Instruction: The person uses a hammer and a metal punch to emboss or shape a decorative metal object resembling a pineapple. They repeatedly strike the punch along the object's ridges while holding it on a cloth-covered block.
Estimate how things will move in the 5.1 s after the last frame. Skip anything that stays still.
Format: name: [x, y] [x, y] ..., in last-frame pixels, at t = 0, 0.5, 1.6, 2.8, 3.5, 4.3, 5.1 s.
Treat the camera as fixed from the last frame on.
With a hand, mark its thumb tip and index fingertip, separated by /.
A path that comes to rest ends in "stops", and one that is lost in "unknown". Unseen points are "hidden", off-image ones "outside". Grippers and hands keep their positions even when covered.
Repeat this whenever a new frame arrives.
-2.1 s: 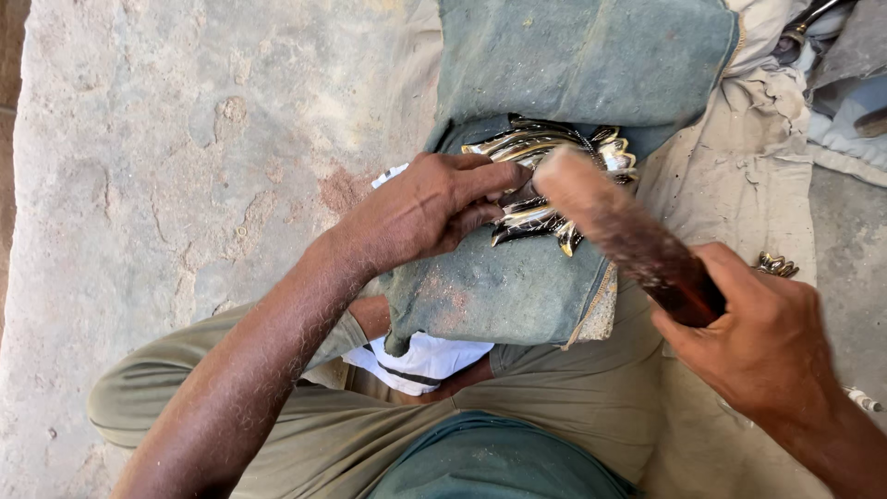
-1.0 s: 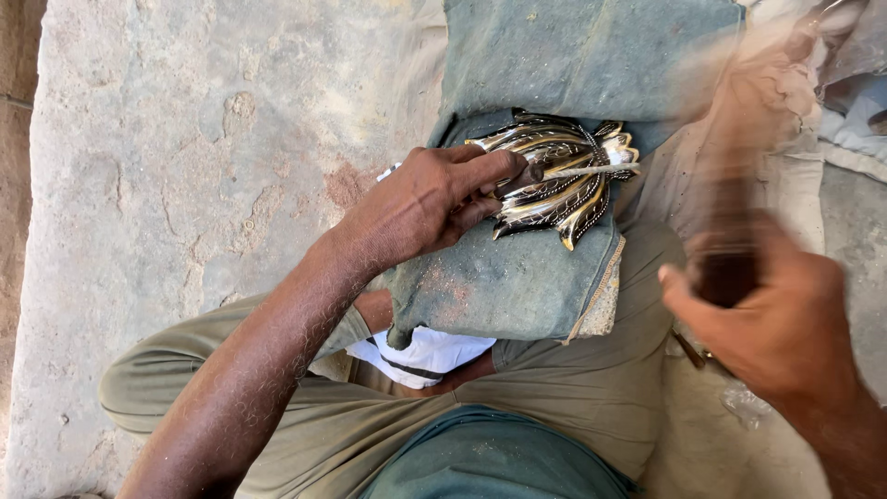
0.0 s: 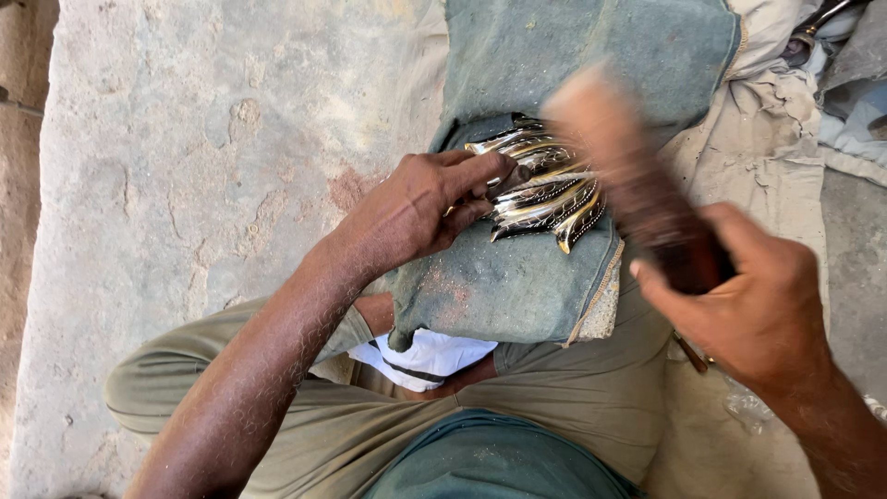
wooden mallet stick: [654, 215] [673, 207] [655, 217] [625, 237] [716, 277] [775, 207] [743, 184]
dark metal punch: [504, 182] [501, 183] [501, 181] [490, 186] [473, 182] [514, 196] [515, 198]
left hand: [488, 207]/[502, 173] [482, 208]/[502, 172] [482, 209]/[504, 167] [476, 209]/[494, 174] [485, 211]/[496, 170] [500, 228]/[534, 174] [498, 230]/[536, 171]
right hand: [651, 272]/[686, 242] [646, 263]/[673, 229] [641, 272]/[676, 247] [635, 295]/[657, 271] [672, 313]/[680, 273] [727, 290]/[740, 245] [748, 253]/[759, 200]

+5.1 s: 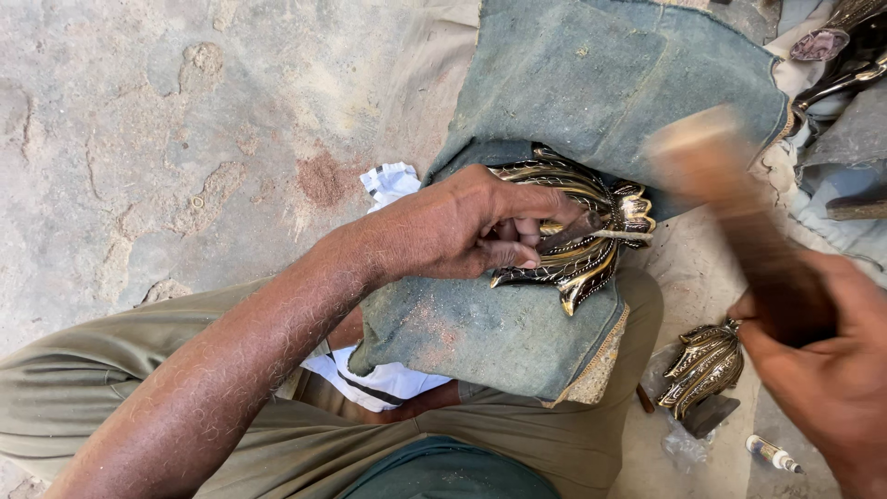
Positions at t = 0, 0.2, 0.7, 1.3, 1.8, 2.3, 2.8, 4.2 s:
wooden mallet stick: [762, 256] [760, 252] [777, 258] [742, 238] [838, 253] [789, 228] [722, 259] [870, 356]
dark metal punch: [564, 236] [565, 231] [559, 217] [555, 217] [558, 210] [558, 216] [560, 227] [615, 239]
left hand: [538, 264]/[593, 213] [538, 259]/[599, 206] [539, 254]/[580, 194] [530, 257]/[585, 195] [534, 252]/[567, 198] [533, 253]/[569, 205] [531, 253]/[566, 216] [585, 261]/[630, 225]
right hand: [755, 320]/[775, 275] [737, 323]/[747, 286] [740, 312]/[758, 283] [740, 311]/[749, 291] [747, 288]/[778, 234] [751, 298]/[767, 264] [738, 313]/[747, 267] [727, 392]/[765, 363]

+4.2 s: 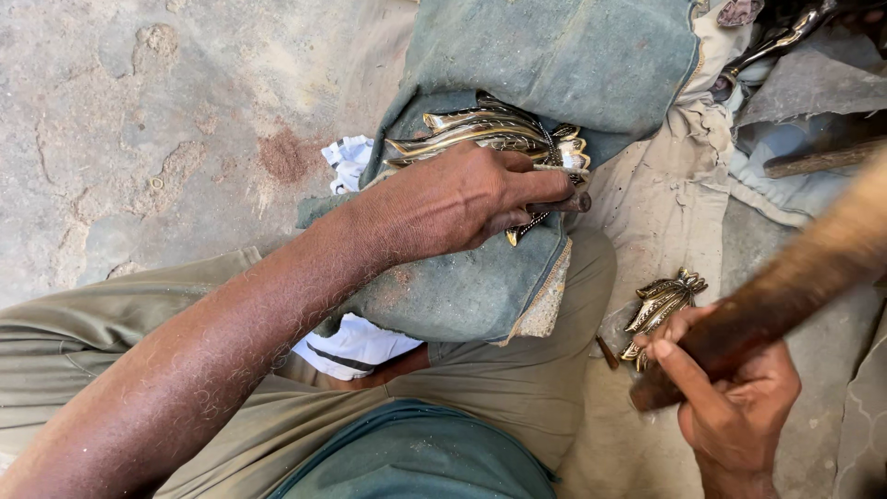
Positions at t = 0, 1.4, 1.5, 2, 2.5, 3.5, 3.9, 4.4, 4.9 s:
wooden mallet stick: [783, 298] [666, 296] [739, 297] [669, 294] [694, 294] [662, 291] [656, 286] [729, 277] [664, 271]
dark metal punch: [557, 204] [549, 213] [552, 214] [554, 213] [548, 212] [541, 216] [535, 214] [528, 210] [531, 206]
left hand: [531, 227]/[569, 188] [524, 231]/[566, 195] [519, 228]/[561, 196] [519, 229]/[567, 194] [510, 216]/[566, 195] [512, 227]/[558, 200] [511, 226]/[554, 194] [515, 224]/[551, 198] [503, 224]/[546, 184]
right hand: [666, 344]/[698, 314] [644, 353]/[677, 340] [653, 325]/[689, 316] [639, 346]/[669, 324] [651, 335]/[686, 312] [642, 343]/[676, 320] [637, 338]/[665, 321] [654, 312]/[687, 295] [639, 331]/[662, 303]

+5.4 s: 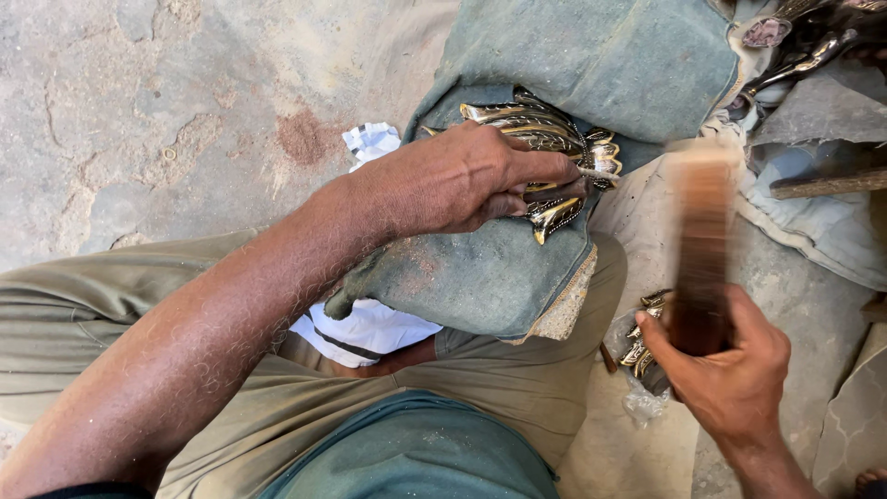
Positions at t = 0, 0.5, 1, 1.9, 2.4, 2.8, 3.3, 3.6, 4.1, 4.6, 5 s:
wooden mallet stick: [701, 270] [743, 259] [765, 266] [734, 270] [849, 361] [747, 300] [823, 332] [721, 273] [611, 244] [603, 249] [615, 248]
dark metal punch: [553, 194] [555, 193] [551, 193] [575, 184] [583, 203] [570, 189] [571, 199] [414, 48] [367, 128] hidden hidden
left hand: [533, 207]/[586, 173] [527, 207]/[585, 174] [519, 211]/[569, 179] [558, 205]/[587, 173] [553, 219]/[583, 194] [549, 211]/[570, 183] [539, 214]/[574, 190] [431, 102]/[408, 91] [378, 165]/[378, 134] [408, 150]/[414, 112] [400, 182]/[415, 161]
right hand: [649, 320]/[682, 300] [659, 322]/[691, 300] [669, 317]/[696, 310] [688, 357]/[734, 316] [709, 367]/[764, 342] [690, 350]/[738, 332] [675, 348]/[709, 336] [640, 323]/[660, 307] [578, 262]/[586, 252] [571, 266]/[580, 253] [578, 263]/[589, 253]

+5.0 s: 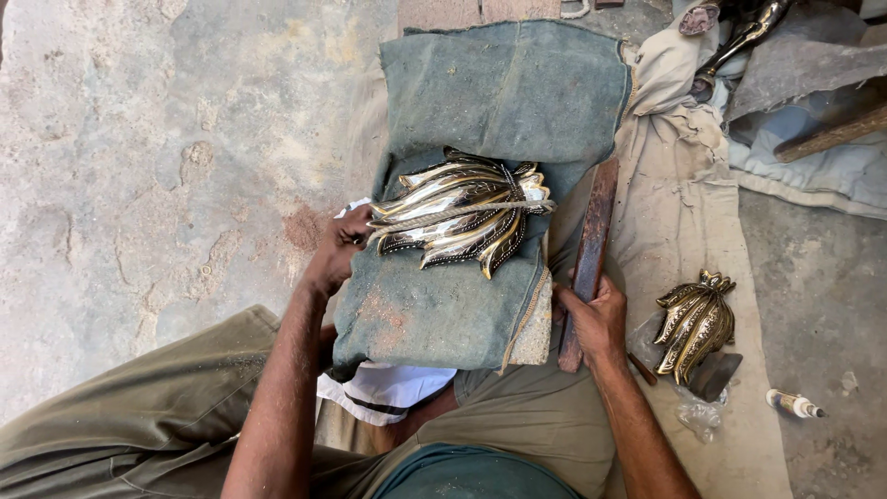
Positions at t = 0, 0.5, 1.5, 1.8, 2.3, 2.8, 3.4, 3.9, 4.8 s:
wooden mallet stick: [589, 263] [590, 261] [586, 262] [590, 261] [601, 257] [649, 197] [697, 154] [734, 191] [719, 167]
dark metal punch: hidden hidden hidden hidden [418, 207] [481, 194] [482, 193] [484, 191] [470, 190]
left hand: [383, 253]/[390, 233] [366, 237]/[372, 235] [391, 232]/[388, 228] [379, 234]/[376, 224] [430, 246]/[436, 221] [465, 227]/[478, 181] [465, 228]/[482, 173] stops
right hand: [557, 286]/[569, 274] [560, 287]/[570, 274] [559, 288]/[566, 274] [561, 285]/[569, 273] [569, 284]/[576, 274] [579, 288]/[594, 243] [655, 249]/[653, 216] [670, 243]/[679, 202] [717, 245]/[719, 213]

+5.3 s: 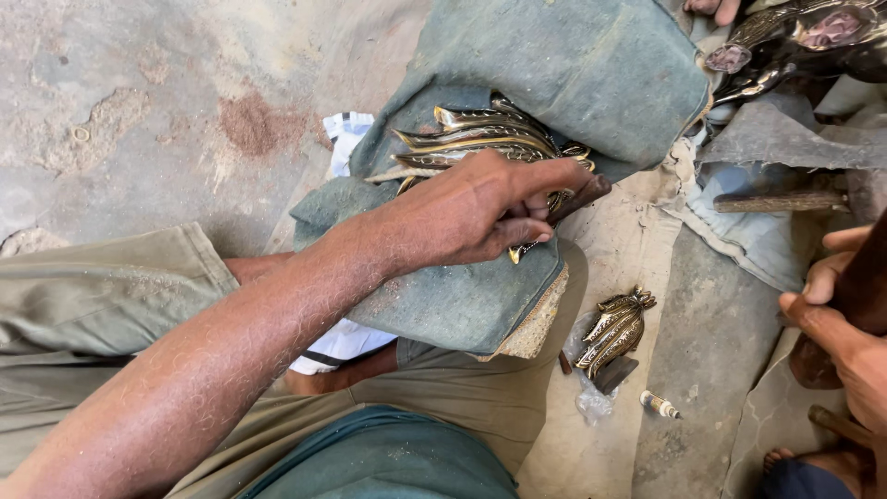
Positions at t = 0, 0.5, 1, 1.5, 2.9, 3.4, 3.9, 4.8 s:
wooden mallet stick: [862, 298] [789, 219] [876, 231] [703, 269] [737, 246] [740, 241] [703, 229] [763, 232]
dark metal punch: [577, 201] [568, 201] [578, 217] [380, 129] [547, 187] [547, 182] [542, 174] [538, 175]
left hand: [559, 236]/[603, 182] [549, 232]/[591, 180] [556, 242]/[594, 199] [406, 168]/[380, 96] [520, 203]/[578, 168] [512, 199]/[560, 162] [510, 194]/[560, 154] [510, 191]/[563, 151]
right hand: [785, 305]/[797, 272] [797, 300]/[808, 276] [815, 302]/[838, 288] [621, 331]/[642, 290] [686, 286]/[714, 271] [676, 281]/[700, 266] [674, 279]/[700, 265] [678, 267]/[709, 256]

